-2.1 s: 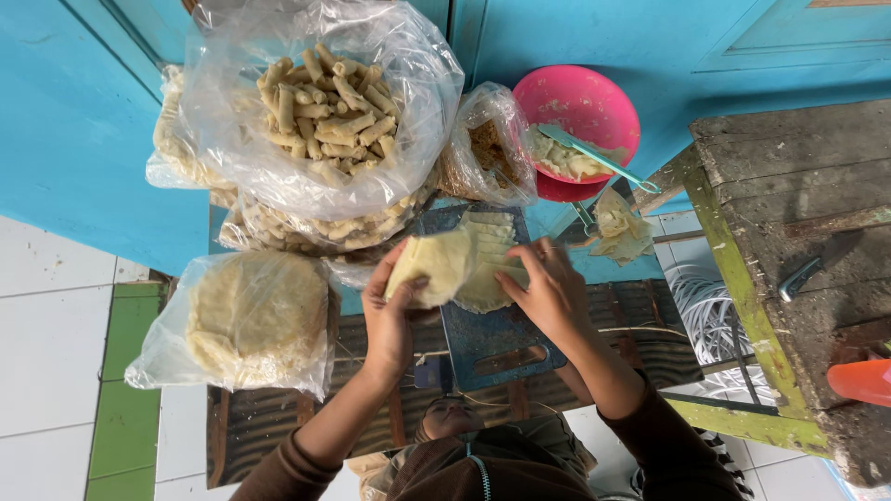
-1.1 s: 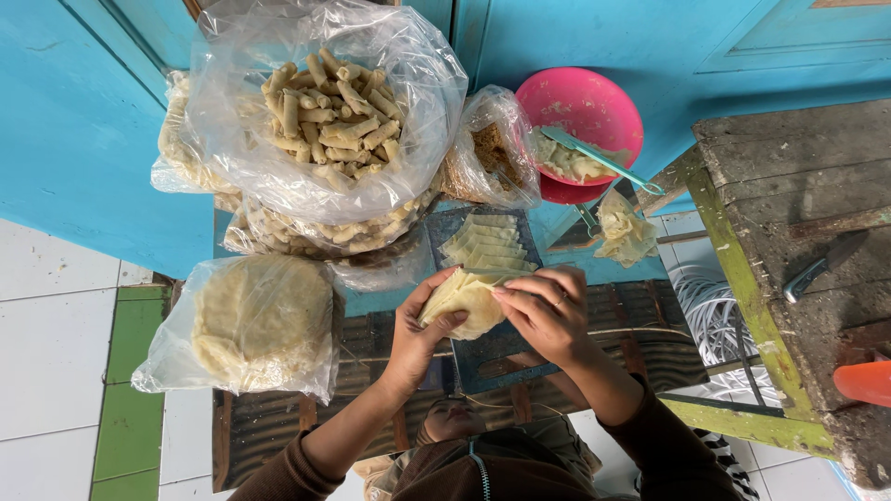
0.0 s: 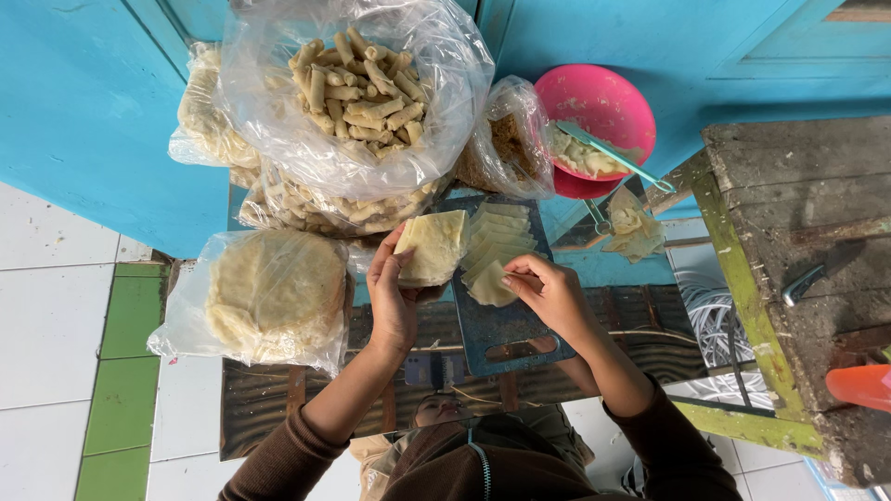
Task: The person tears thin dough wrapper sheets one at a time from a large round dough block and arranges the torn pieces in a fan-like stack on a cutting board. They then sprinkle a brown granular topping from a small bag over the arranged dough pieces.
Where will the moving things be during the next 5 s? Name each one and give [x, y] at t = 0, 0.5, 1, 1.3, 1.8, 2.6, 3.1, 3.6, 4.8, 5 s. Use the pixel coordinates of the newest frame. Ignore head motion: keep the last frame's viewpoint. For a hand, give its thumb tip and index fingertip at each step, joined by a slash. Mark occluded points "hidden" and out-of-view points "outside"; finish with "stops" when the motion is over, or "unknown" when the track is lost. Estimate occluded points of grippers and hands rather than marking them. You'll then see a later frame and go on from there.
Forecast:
stack of dough wrapper sheets: [432, 248] [433, 253] [444, 260] [467, 279] [471, 282] [477, 282] [475, 282] [480, 282] [456, 267] [431, 246]
thin dough wrapper sheet: hidden hidden hidden hidden hidden hidden hidden hidden [553, 282] [532, 297]
left hand: [403, 255]/[410, 226] [408, 257]/[415, 231] [420, 262]/[427, 235] [445, 271]/[460, 248] [441, 262]/[468, 253] [483, 302]/[473, 254] [484, 302]/[473, 252] [492, 314]/[481, 259] [442, 280]/[445, 239] [417, 271]/[406, 226]
right hand: [504, 280]/[507, 270] [510, 282]/[513, 273] [518, 276]/[527, 252] [485, 309]/[486, 293] [485, 303]/[489, 289] [496, 284]/[495, 278] [492, 294]/[491, 285] [498, 301]/[499, 293] [576, 282]/[579, 271] [541, 297]/[537, 285]

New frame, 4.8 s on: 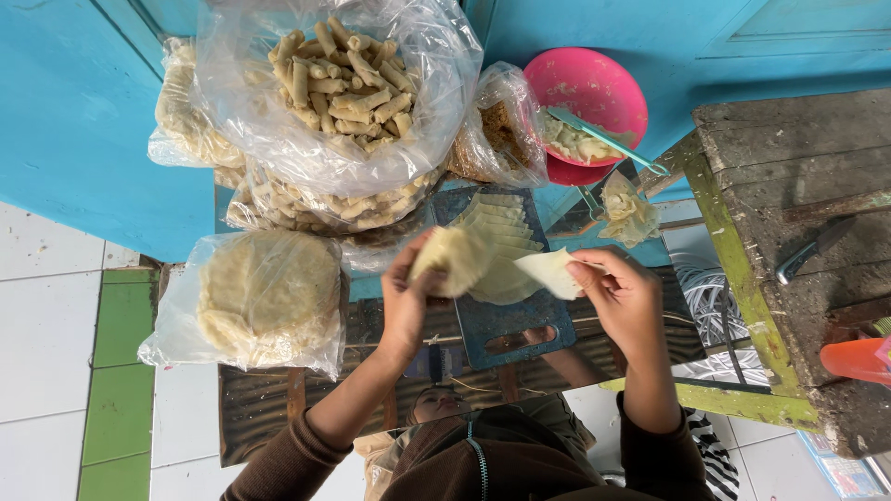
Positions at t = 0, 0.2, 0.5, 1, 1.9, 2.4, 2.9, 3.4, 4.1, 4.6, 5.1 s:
stack of dough wrapper sheets: [451, 260] [425, 240] [439, 250] [450, 259] [471, 285] [471, 286] [482, 294] [491, 292] [450, 265] [434, 252] [436, 255]
thin dough wrapper sheet: [550, 271] [530, 287] [496, 298] [498, 297] [498, 297] [498, 297] [498, 297] [498, 297] [498, 297] [498, 297] hidden
thin dough wrapper sheet: hidden hidden hidden hidden hidden hidden hidden [495, 314] [543, 342] [538, 298] [500, 301]
left hand: [438, 273]/[439, 231] [412, 265]/[399, 220] [428, 269]/[417, 227] [439, 278]/[431, 233] [459, 302]/[467, 257] [461, 302]/[469, 256] [465, 280]/[477, 264] [475, 287]/[472, 262] [445, 264]/[428, 245] [433, 253]/[407, 237] [436, 258]/[413, 241]
right hand: [572, 270]/[575, 258] [538, 286]/[534, 274] [513, 281]/[516, 267] [514, 279]/[525, 257] [505, 277]/[511, 266] [508, 285]/[517, 285] [515, 314]/[507, 308] [513, 312]/[504, 314] [561, 306]/[560, 288] [542, 286]/[541, 264] [520, 286]/[524, 261]

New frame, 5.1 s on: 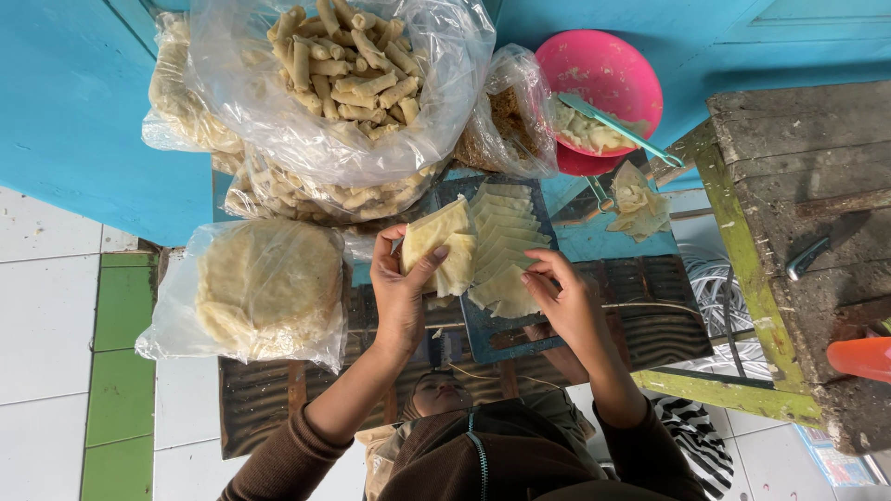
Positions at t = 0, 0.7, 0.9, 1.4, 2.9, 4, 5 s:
stack of dough wrapper sheets: [440, 246] [441, 250] [443, 251] [470, 266] [486, 274] [490, 280] [471, 276]
thin dough wrapper sheet: hidden hidden hidden hidden [531, 271] [539, 279] [604, 281]
left hand: [440, 250]/[416, 231] [442, 253]/[416, 235] [446, 255]/[420, 236] [461, 274]/[450, 244] [470, 290]/[461, 249] [478, 293]/[465, 254] [461, 292]/[455, 250]
right hand: [524, 278]/[529, 253] [520, 288]/[525, 260] [519, 284]/[525, 255] [489, 311]/[504, 292] [559, 268]/[553, 264] [569, 272]/[561, 263] [634, 279]/[638, 270]

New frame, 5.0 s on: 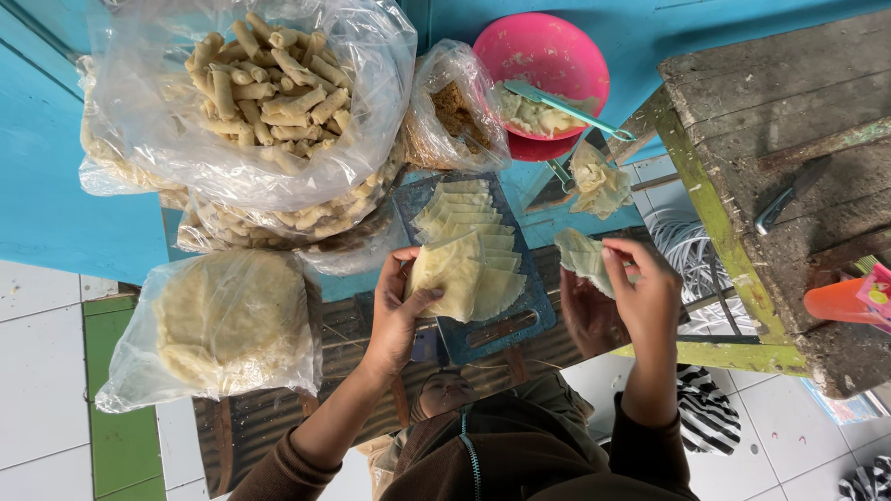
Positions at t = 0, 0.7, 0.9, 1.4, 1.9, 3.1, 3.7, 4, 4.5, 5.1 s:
stack of dough wrapper sheets: [445, 276] [416, 252] [414, 248] [417, 250] [401, 271] [375, 279] stops
turquoise plastic spatula: [564, 107] [564, 107] [564, 107] [564, 107] [564, 107] [577, 123] [580, 136] [581, 133] [587, 113] [542, 259]
thin dough wrapper sheet: [585, 260] [559, 284] [469, 323] [479, 302] [499, 302] stops
left hand: [437, 293]/[426, 252] [413, 273]/[390, 242] [411, 271]/[388, 240] [413, 270]/[391, 241] [397, 276]/[379, 243] [554, 157]/[530, 123] [546, 167]/[529, 119] [552, 167]/[526, 117] [551, 166]/[519, 140] [479, 301]/[461, 237]
right hand: [610, 256]/[613, 245] [557, 286]/[559, 268] [486, 313]/[485, 285] [499, 295]/[495, 260] [545, 241]/[555, 198] [606, 147]/[596, 128] [608, 150]/[594, 132] [614, 145]/[597, 127] [620, 142]/[611, 120] [601, 258]/[583, 244]

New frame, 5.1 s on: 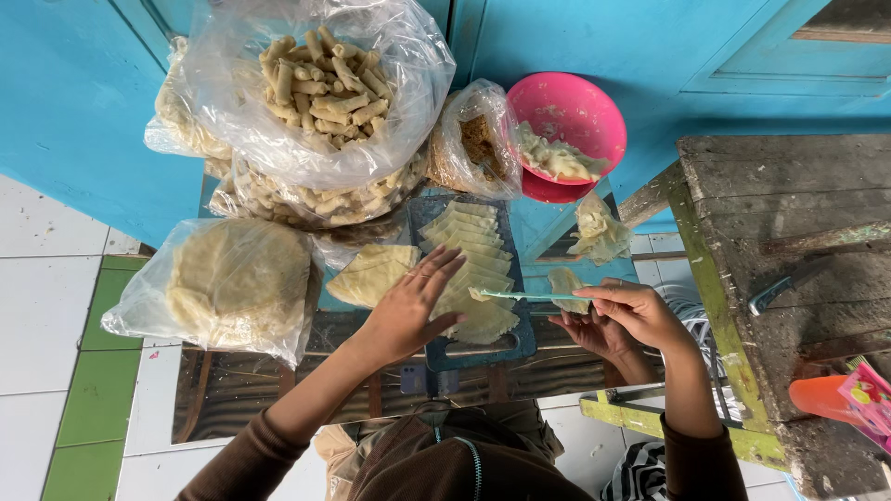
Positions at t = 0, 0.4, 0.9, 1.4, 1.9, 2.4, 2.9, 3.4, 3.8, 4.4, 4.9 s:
turquoise plastic spatula: [536, 296] [529, 307] [549, 291] [543, 300] [526, 298] [522, 272] [515, 258] [512, 246] [513, 233] [506, 210] [501, 190]
left hand: [467, 321]/[462, 256] [470, 331]/[472, 246] [472, 330]/[471, 246] [476, 330]/[468, 245] [471, 326]/[464, 237] [473, 326]/[461, 237] [473, 326]/[438, 233] [476, 326]/[438, 237] [477, 325]/[440, 237] [474, 325]/[447, 242] [471, 286]/[452, 240]
right hand: [594, 309]/[579, 291] [585, 313]/[566, 301] [610, 294]/[588, 282] [597, 315]/[584, 295] [584, 311]/[566, 290] [575, 280]/[560, 263] [561, 260]/[548, 246] [562, 249]/[547, 235] [561, 239]/[545, 223] [543, 208]/[533, 197] [547, 199]/[532, 183]

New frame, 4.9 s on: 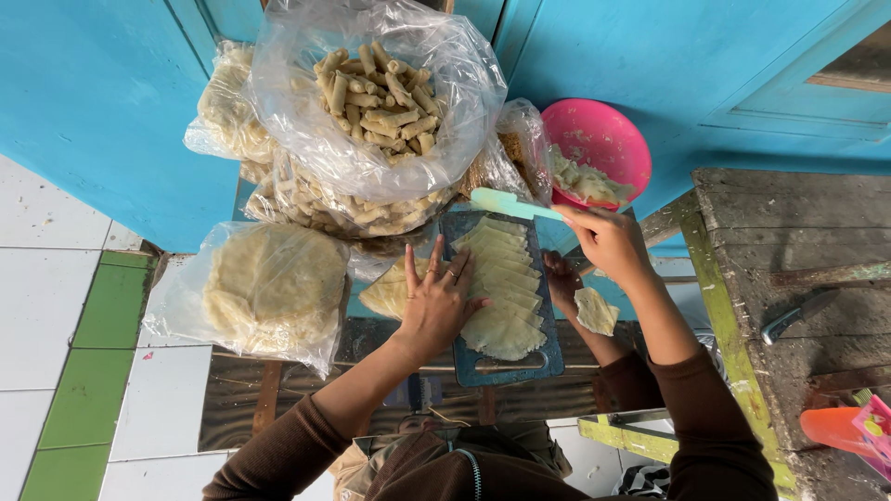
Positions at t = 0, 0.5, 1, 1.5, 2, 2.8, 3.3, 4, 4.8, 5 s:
turquoise plastic spatula: [526, 209] [556, 270] [546, 296] [542, 274] [543, 264] [533, 243] [530, 239] [551, 239] [606, 169] [599, 161]
left hand: [489, 301]/[472, 254] [493, 315]/[472, 255] [500, 330]/[469, 257] [501, 331]/[470, 256] [502, 329]/[469, 255] [500, 326]/[468, 255] [502, 325]/[469, 253] [502, 323]/[469, 254] [461, 289]/[466, 268] [469, 283]/[476, 254]
right hand: [569, 219]/[556, 203] [605, 283]/[597, 266] [596, 306]/[583, 287] [594, 284]/[579, 265] [595, 279]/[578, 259] [569, 261]/[566, 246] [569, 263]/[565, 247] [590, 274]/[580, 253] [594, 194]/[594, 171] [570, 198]/[568, 180]

